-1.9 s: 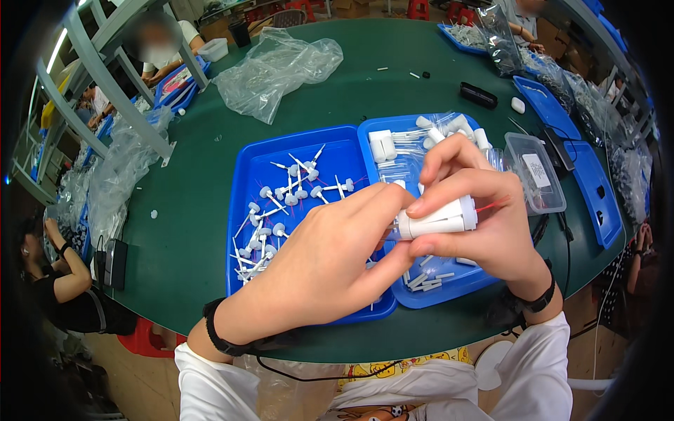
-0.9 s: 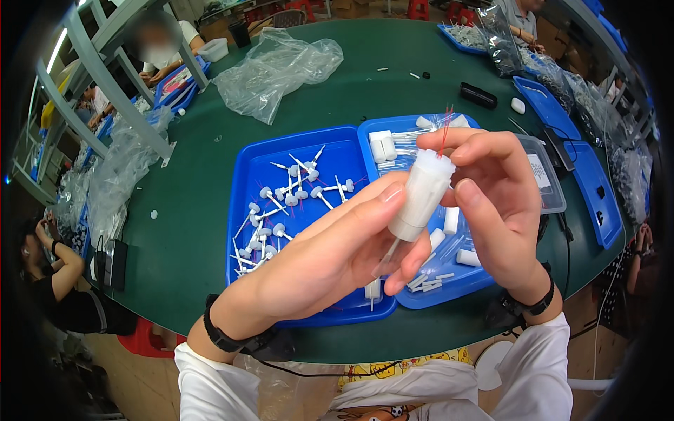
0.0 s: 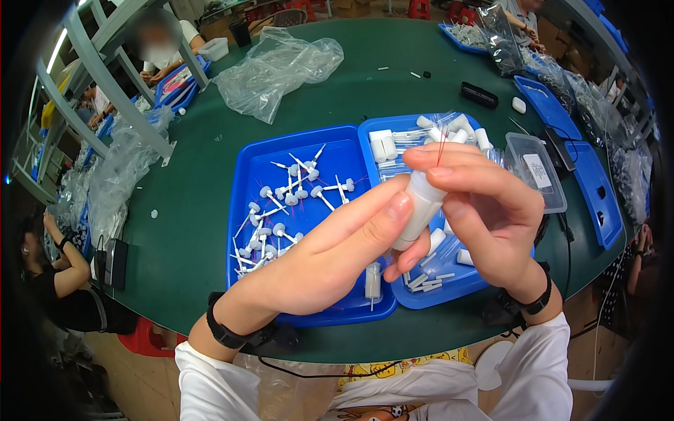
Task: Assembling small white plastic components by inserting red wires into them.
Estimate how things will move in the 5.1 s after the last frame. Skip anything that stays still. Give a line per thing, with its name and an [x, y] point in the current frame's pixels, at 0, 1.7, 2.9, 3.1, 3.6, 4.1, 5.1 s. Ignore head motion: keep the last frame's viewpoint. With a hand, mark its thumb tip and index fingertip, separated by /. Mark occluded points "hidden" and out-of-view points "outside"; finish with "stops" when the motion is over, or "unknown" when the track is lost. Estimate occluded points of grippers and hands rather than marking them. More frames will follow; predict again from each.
white cylinder assembly with clear sleeve and red wires: [418, 210] [397, 221] [387, 236] [386, 239] [389, 243] [403, 210] [394, 203]
left hand: [401, 191]/[441, 215] [394, 234]/[423, 201] [381, 192]/[416, 197] [381, 195]/[413, 203] [382, 196]/[419, 208] [395, 186]/[436, 194] [400, 192]/[419, 223]
right hand: [449, 205]/[428, 177] [422, 232]/[418, 217] [386, 269]/[402, 206] [391, 264]/[403, 209] [394, 263]/[407, 212] [394, 252]/[423, 166] [383, 262]/[407, 191]

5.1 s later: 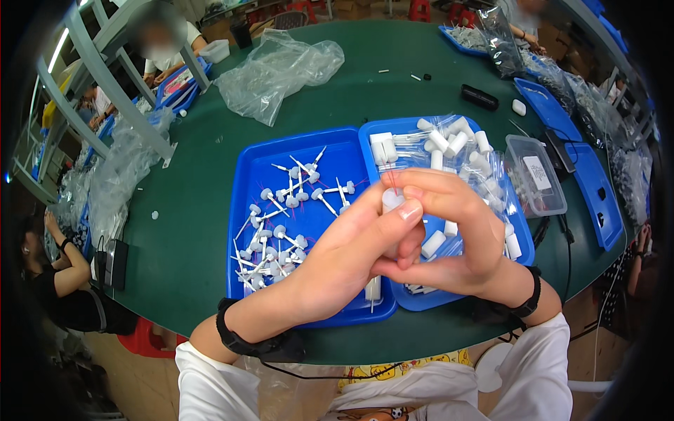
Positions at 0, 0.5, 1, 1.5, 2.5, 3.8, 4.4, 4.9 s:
white cylinder assembly with clear sleeve and red wires: [394, 204] [396, 249] [409, 255] [405, 247] [420, 270] [414, 281] [410, 263] [395, 235]
left hand: [399, 193]/[419, 224] [404, 199]/[434, 219] [432, 257]/[456, 247] [416, 205]/[436, 238] [441, 306]/[443, 304] [406, 248]/[453, 273] [429, 238]/[465, 254] [408, 206]/[435, 236]
right hand: [383, 263]/[407, 193] [388, 273]/[410, 209] [395, 293]/[427, 255] [384, 284]/[438, 207] [447, 286]/[353, 248] [428, 229]/[360, 257] [399, 258]/[346, 259] [395, 222]/[347, 220]

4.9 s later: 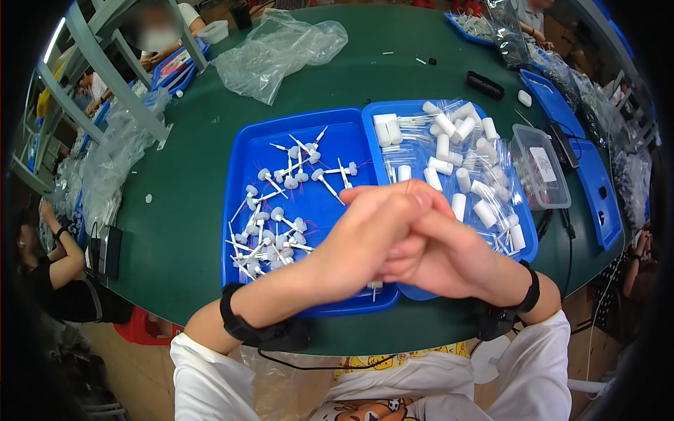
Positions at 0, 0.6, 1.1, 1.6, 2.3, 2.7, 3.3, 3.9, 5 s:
white cylinder assembly with clear sleeve and red wires: [404, 220] [389, 198] [394, 205] [394, 200] [394, 198] [395, 191] [384, 189] [408, 185] hidden
left hand: [419, 190]/[445, 224] [380, 158]/[424, 175] [383, 167]/[426, 181] [390, 169]/[420, 193] [381, 175]/[418, 191] [384, 169]/[408, 175] [374, 162]/[410, 161] [399, 175]/[412, 158] [386, 261]/[381, 213]
right hand: [406, 207]/[352, 203] [398, 167]/[382, 186] [395, 172]/[396, 203] [401, 161]/[412, 207] [405, 165]/[392, 196] [418, 147]/[402, 189] [416, 148]/[387, 176] [415, 153]/[390, 167] [410, 153]/[377, 174]

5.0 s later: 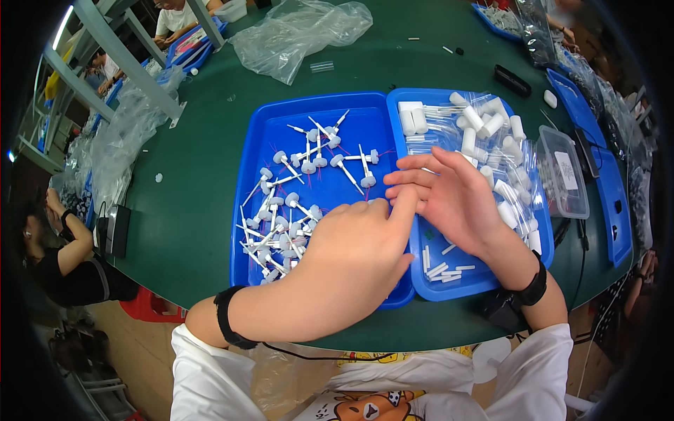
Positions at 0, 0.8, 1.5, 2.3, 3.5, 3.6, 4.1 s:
left hand: [405, 258]/[405, 208] [391, 274]/[407, 214] [389, 256]/[416, 222] [391, 274]/[410, 215] [389, 282]/[401, 218] [397, 275]/[386, 210] [397, 224]/[375, 191]
right hand: [439, 145]/[402, 165] [373, 136]/[375, 126] [331, 66]/[328, 57] [486, 167]/[493, 142] [448, 235]/[452, 227] [443, 233]/[448, 225] [442, 201]/[440, 192]

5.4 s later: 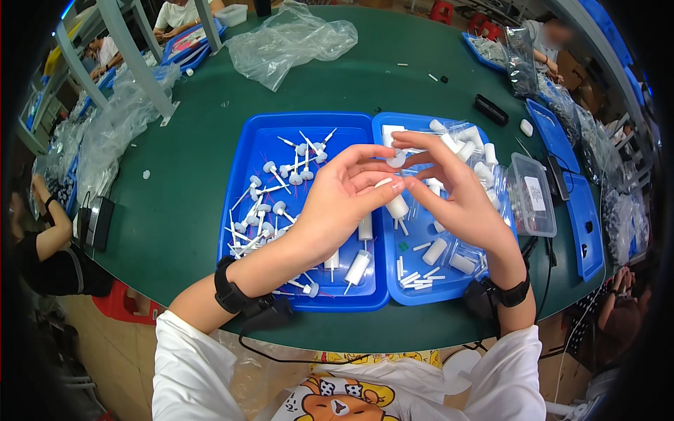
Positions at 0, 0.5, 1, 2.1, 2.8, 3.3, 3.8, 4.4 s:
grey cap with white stem and red wires: [396, 159] [413, 147] [418, 151] [401, 166] [392, 171] [401, 173] [430, 146] [423, 198]
white cotton cylinder: [393, 200] [387, 198] [421, 250] [390, 183] [390, 194] [392, 189] [415, 163] [421, 213]
left hand: [400, 181]/[390, 151] [386, 177]/[381, 172] [417, 230]/[419, 225] [388, 179]/[391, 158] [388, 190]/[382, 177] [399, 194]/[386, 180] [385, 177]/[390, 177] [376, 182]/[386, 187]
right hand: [410, 181]/[402, 149] [417, 158]/[415, 142] [424, 154]/[418, 146] [401, 178]/[398, 158] [401, 174]/[395, 162] [401, 177]/[403, 168] [424, 151]/[421, 144] [418, 221]/[419, 200]

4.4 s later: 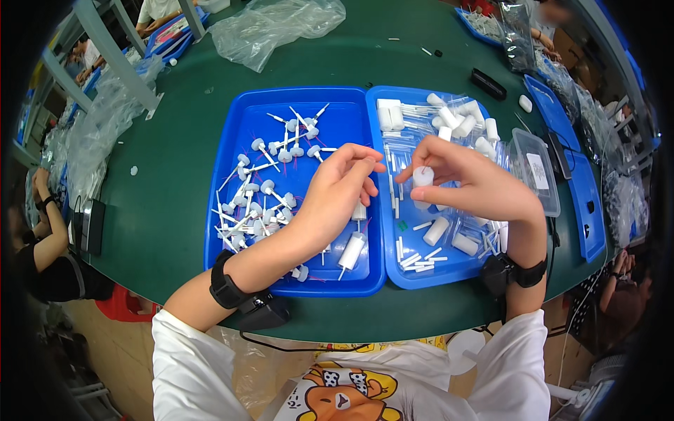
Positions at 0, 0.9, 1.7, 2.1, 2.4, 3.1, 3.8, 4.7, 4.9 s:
grey cap with white stem and red wires: [423, 175] [443, 140] [403, 165] [403, 169] [389, 149] [375, 162] [372, 181] [374, 204] [376, 213]
white cotton cylinder: [422, 191] [418, 155] [387, 179] [385, 185] [380, 165] [375, 190] [370, 205] [371, 224] [374, 229]
clear plastic sleeve: hidden hidden hidden hidden [368, 194] [376, 215] [369, 217] [370, 237] [374, 240]
left hand: [371, 158]/[382, 164] [412, 193]/[404, 182] [396, 197]/[391, 182] [396, 200]/[398, 177] [380, 178]/[399, 168] [362, 171]/[392, 188] [368, 183]/[392, 190] [365, 183]/[402, 178] [367, 191]/[407, 185]
right hand: [419, 200]/[418, 177] [426, 161]/[424, 125] [385, 192]/[386, 171] [385, 190]/[388, 175] [379, 185]/[374, 164] [390, 172]/[380, 148] [386, 185]/[378, 175] [386, 177]/[371, 227] [379, 187]/[360, 236]

